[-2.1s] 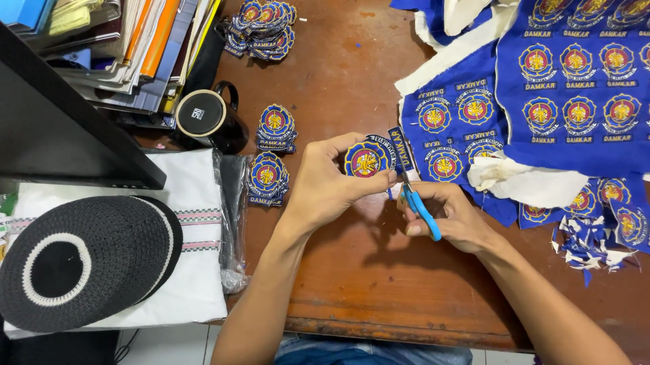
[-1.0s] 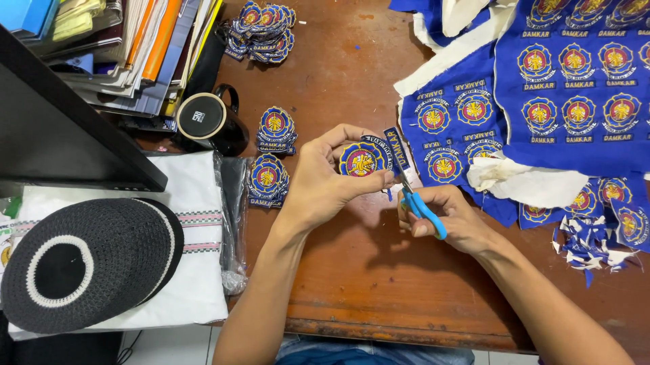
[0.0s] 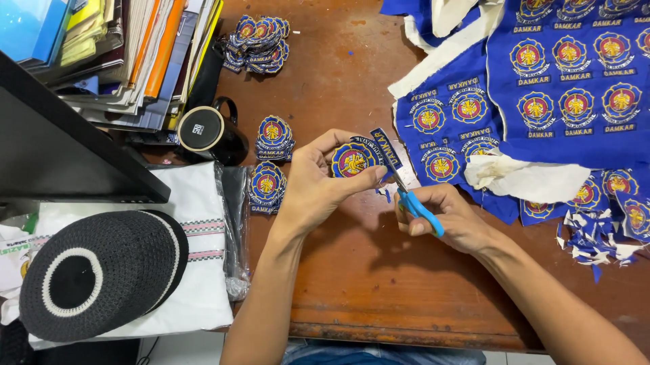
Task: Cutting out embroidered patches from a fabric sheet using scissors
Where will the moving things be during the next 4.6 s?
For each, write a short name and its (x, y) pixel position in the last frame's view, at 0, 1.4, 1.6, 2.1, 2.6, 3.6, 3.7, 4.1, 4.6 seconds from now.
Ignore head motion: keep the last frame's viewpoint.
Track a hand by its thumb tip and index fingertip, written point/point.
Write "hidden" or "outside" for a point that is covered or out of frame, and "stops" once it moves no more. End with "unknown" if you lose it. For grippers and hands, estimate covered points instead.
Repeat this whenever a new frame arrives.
blue-handled scissors: (408, 197) (405, 199) (404, 198) (405, 198) (404, 197) (404, 199) (405, 199) (417, 185) (405, 192)
left hand: (384, 172)/(369, 145) (381, 177)/(368, 144) (382, 177)/(369, 143) (382, 178)/(369, 144) (383, 178)/(370, 145) (383, 180)/(371, 147) (383, 177)/(370, 146) (371, 153)/(362, 138) (377, 147)/(369, 137)
right hand: (394, 230)/(409, 228) (393, 233)/(405, 228) (393, 230)/(406, 228) (391, 233)/(406, 228) (390, 230)/(403, 226) (391, 232)/(404, 227) (391, 232)/(404, 227) (407, 219)/(416, 215) (399, 227)/(409, 224)

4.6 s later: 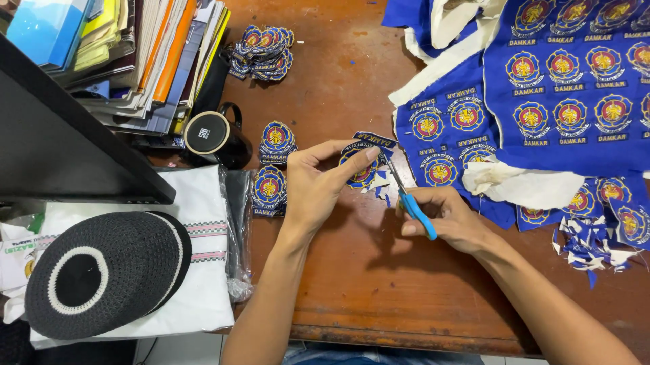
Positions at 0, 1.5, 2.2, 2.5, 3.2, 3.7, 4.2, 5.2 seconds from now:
embroidered DAMKAR patch: (366, 158) (380, 181) (380, 180) (377, 177) (396, 179) (401, 191) (389, 183) (354, 170)
blue-handled scissors: (405, 196) (410, 199) (410, 196) (408, 199) (475, 166) (468, 178) (450, 171) (411, 210)
left hand: (379, 151)/(372, 142) (393, 177)/(384, 167) (395, 177)/(387, 166) (390, 169)/(383, 160) (412, 175)/(403, 162) (416, 176)/(411, 165) (402, 162)/(397, 156) (373, 160)/(365, 138)
right hand: (399, 229)/(409, 227) (400, 227)/(408, 224) (398, 223)/(412, 222) (400, 232)/(407, 224) (426, 182)/(441, 180) (422, 184)/(443, 185) (414, 184)/(433, 184) (403, 255)/(430, 246)

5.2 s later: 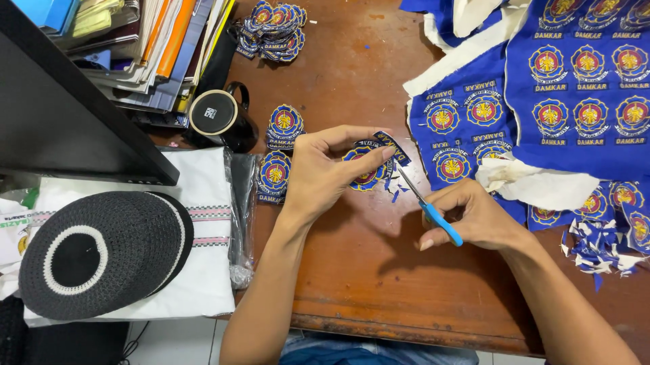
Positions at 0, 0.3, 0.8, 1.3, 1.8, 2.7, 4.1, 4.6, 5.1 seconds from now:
embroidered DAMKAR patch: (371, 161) (371, 166) (369, 171) stops
left hand: (393, 151)/(385, 128) (392, 154)/(385, 134) (392, 158)/(387, 138) stops

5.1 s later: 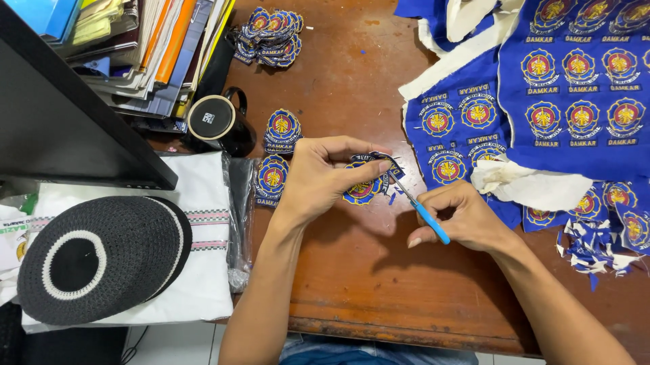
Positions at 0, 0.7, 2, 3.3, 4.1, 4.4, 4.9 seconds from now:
embroidered DAMKAR patch: (366, 177) (370, 173) (379, 175) (379, 175) (378, 173) (376, 170) (369, 170)
left hand: (390, 166)/(384, 145) (387, 157)/(380, 138) (393, 155)/(387, 139) (393, 155)/(387, 139) (392, 153)/(384, 138) (392, 150)/(385, 134) (387, 151)/(381, 134)
right hand: (406, 242)/(443, 237) (399, 242)/(426, 238) (393, 229)/(425, 231) (394, 229)/(427, 231) (393, 231)/(424, 232) (396, 231)/(425, 232) (399, 234)/(427, 232)

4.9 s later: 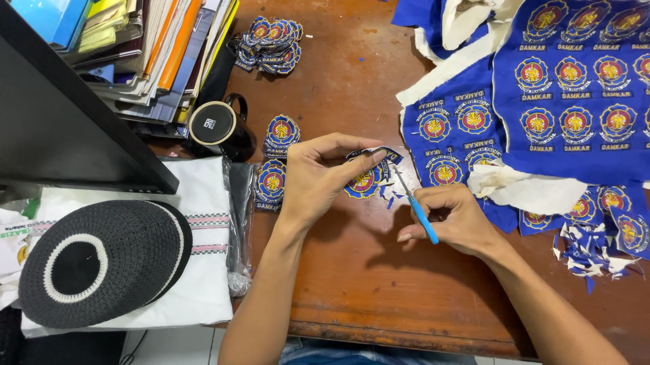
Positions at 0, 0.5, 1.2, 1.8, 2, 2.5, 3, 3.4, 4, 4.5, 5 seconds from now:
embroidered DAMKAR patch: (367, 172) (366, 174) (367, 177) (363, 178) (363, 179) (364, 177) (375, 176) (377, 174) stops
left hand: (384, 154)/(378, 137) (389, 159)/(383, 137) (389, 162)/(384, 142) (387, 169)/(381, 146) (386, 168)/(381, 146) (382, 164)/(376, 145) (393, 160)/(388, 140) (395, 158)/(388, 139) stops

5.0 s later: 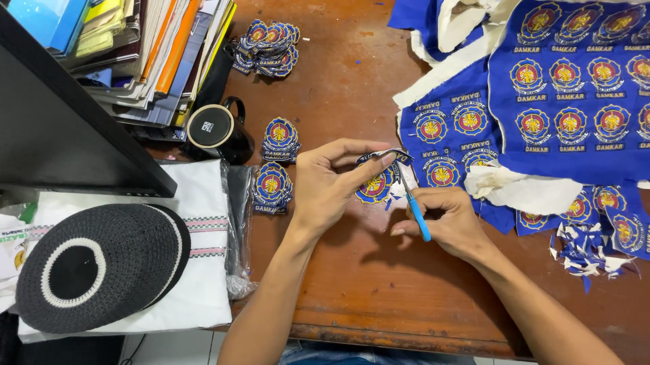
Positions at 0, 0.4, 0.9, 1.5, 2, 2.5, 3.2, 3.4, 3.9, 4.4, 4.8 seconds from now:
right hand: (392, 226)/(422, 231) (391, 230)/(417, 233) (390, 232)/(418, 236) (390, 229)/(419, 233) (388, 216)/(426, 222) (394, 210)/(433, 214) (396, 209)/(434, 212) (395, 208)/(434, 211) (395, 207)/(435, 212) (398, 204)/(435, 210) (399, 203)/(436, 212)

